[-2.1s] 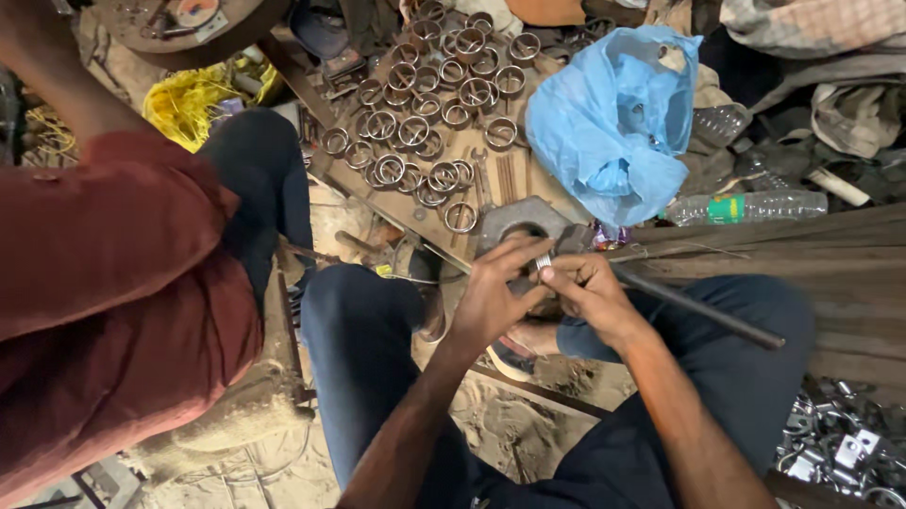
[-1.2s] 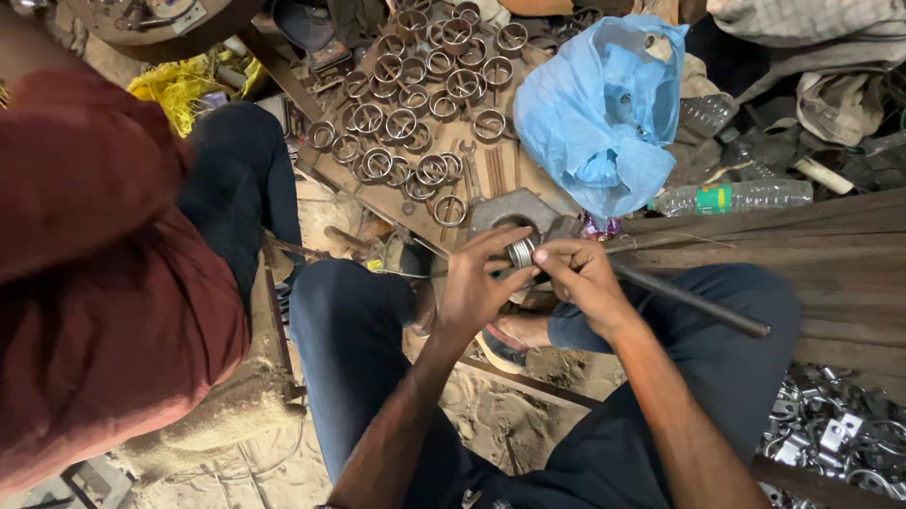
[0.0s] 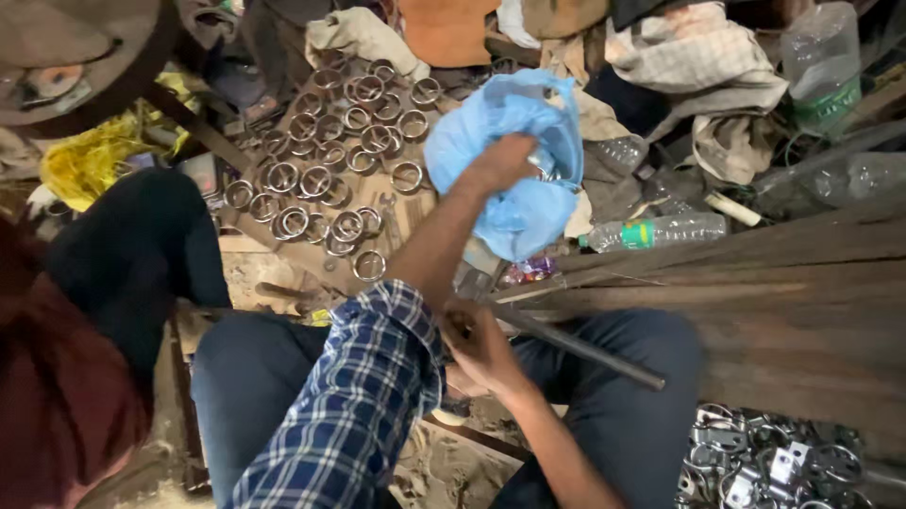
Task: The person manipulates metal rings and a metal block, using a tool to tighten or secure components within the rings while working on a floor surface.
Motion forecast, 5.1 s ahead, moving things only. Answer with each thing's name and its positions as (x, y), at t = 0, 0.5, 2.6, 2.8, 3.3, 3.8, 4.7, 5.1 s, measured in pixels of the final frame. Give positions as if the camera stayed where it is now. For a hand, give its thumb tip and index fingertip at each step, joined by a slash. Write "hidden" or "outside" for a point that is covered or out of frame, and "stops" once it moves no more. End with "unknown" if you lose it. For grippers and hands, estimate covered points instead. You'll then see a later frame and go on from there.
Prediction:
blue plastic bag: (510, 164) (505, 162) (452, 105) (445, 107) (432, 109) stops
thin brown metal rod: hidden hidden hidden hidden hidden hidden (402, 194) (447, 268)
small silver metal pin: hidden hidden hidden hidden (354, 278) (343, 269) (323, 252) (367, 259)
left hand: (538, 173)/(534, 153) (486, 141)/(485, 143) (316, 261)/(328, 255) (326, 265)/(338, 254) (335, 255)/(355, 265) (320, 255)/(336, 261) (331, 251)/(333, 232) (376, 267)/(372, 250)
right hand: (441, 319)/(442, 322) (437, 317)/(436, 318) (466, 152)/(479, 92) (479, 142)/(496, 83) (426, 128)/(424, 122) (412, 198)/(404, 186) (397, 183)/(402, 175) (436, 272)/(450, 263)

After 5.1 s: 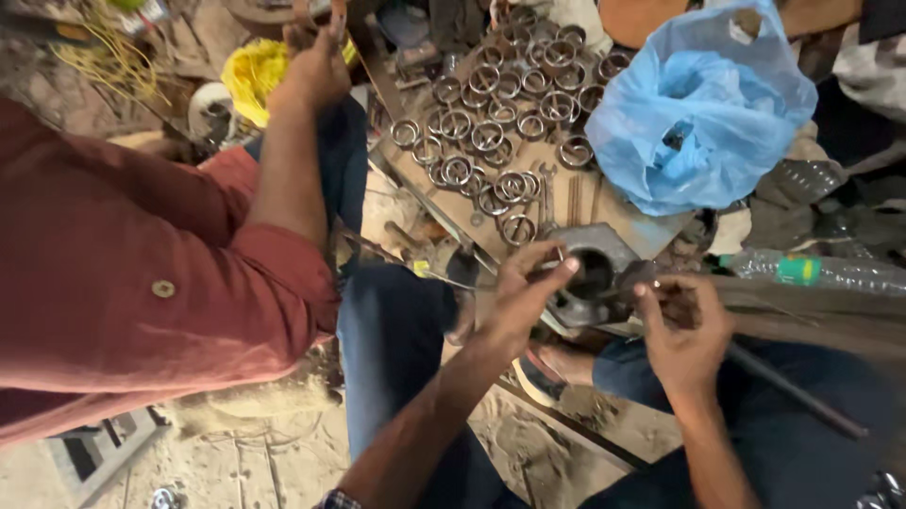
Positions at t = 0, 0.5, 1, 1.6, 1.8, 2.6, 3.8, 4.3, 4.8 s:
thin brown metal rod: (657, 287) (665, 271) (650, 247) (594, 162) (593, 156) (584, 144) (586, 171) stops
small silver metal pin: (561, 254) (578, 266) (556, 271) (503, 217) stops
left hand: (573, 266)/(563, 245) (580, 284)/(580, 277) (564, 287)/(558, 257) (521, 227)/(505, 202) stops
right hand: (644, 288)/(661, 283) (659, 276)/(674, 277) (662, 262)/(669, 252) (611, 163)/(611, 159) (604, 157)/(611, 154) (597, 142)/(595, 136) (601, 175)/(597, 169) (606, 179)/(601, 166) (607, 181)/(599, 169)

